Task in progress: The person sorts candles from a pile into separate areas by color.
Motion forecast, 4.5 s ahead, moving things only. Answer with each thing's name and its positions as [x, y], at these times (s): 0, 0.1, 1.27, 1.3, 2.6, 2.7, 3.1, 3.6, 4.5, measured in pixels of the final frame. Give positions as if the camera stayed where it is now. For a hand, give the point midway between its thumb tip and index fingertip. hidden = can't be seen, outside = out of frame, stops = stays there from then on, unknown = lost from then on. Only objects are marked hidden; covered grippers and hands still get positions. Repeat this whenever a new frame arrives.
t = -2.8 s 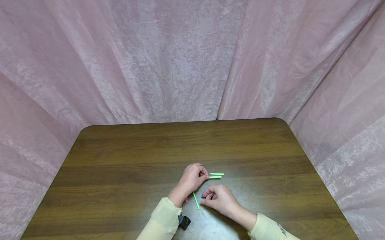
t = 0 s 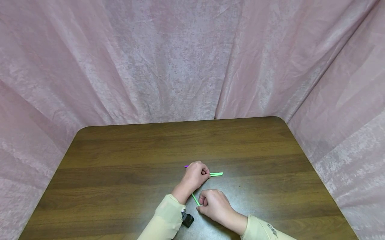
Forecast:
green candle: [196, 199] [196, 199] [193, 202] [193, 202] [197, 201] [198, 201] [200, 200] [203, 197] [209, 190]
left hand: [207, 175] [207, 175] [202, 175] [202, 176] [197, 176] [197, 177] [196, 177] [195, 180] [193, 185]
right hand: [198, 206] [198, 206] [200, 204] [200, 204] [203, 201] [204, 201] [206, 199] [209, 195] [215, 188]

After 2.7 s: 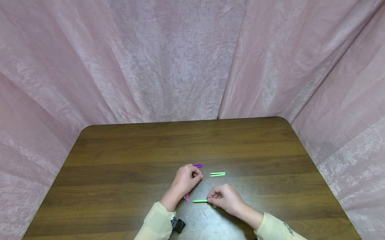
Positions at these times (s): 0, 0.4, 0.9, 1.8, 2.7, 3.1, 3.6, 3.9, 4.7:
green candle: [201, 201] [203, 199] [206, 197] [212, 190] [216, 183] [217, 181] [217, 179] stops
left hand: [200, 176] [199, 177] [198, 179] [196, 185] [195, 189] [195, 190] [194, 191] stops
right hand: [206, 200] [209, 198] [211, 195] [218, 188] [221, 182] [222, 180] [223, 178] stops

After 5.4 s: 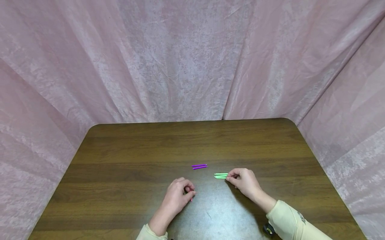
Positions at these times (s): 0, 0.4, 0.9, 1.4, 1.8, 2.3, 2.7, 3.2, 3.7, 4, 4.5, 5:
left hand: [192, 191] [191, 190] [188, 187] [186, 185] [186, 184] [186, 183] [187, 184] [185, 184] [181, 187] [179, 190] stops
right hand: [225, 179] [223, 181] [220, 183] [216, 186] [214, 188] [211, 190] stops

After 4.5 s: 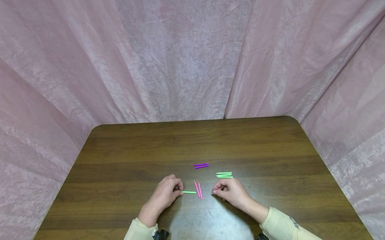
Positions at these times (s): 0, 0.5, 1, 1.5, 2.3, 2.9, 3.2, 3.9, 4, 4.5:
green candle: [189, 192] [191, 191] [195, 188] [199, 185] [204, 183] [208, 183] [209, 183] [213, 182] stops
left hand: [180, 192] [182, 191] [186, 188] [190, 185] [195, 184] [198, 183] [201, 182] [205, 181] stops
right hand: [211, 192] [211, 192] [211, 193] [210, 194] [209, 195] [206, 196] [206, 197] [203, 199] stops

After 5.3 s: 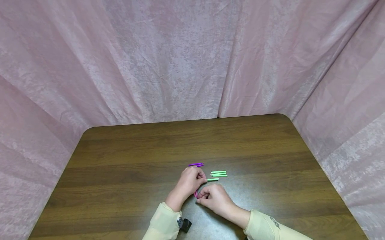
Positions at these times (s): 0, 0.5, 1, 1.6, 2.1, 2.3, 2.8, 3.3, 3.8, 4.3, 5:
green candle: [212, 179] [215, 178] [217, 178] stops
left hand: [204, 179] [206, 178] [209, 177] [210, 177] [211, 177] [212, 177] [212, 178] [210, 176] [204, 177] [200, 180] [195, 181]

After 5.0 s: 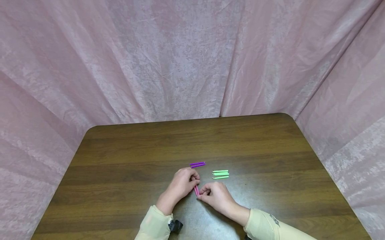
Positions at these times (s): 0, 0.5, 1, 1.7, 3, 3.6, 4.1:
pink candle: [197, 190] [196, 189] [195, 188] [193, 190] [191, 186] [190, 182] [187, 179]
left hand: [197, 180] [194, 181] [191, 181] [186, 182] [181, 187] [182, 189] [183, 190]
right hand: [197, 195] [196, 194] [196, 193] [197, 194] [196, 189] [194, 184] [191, 180]

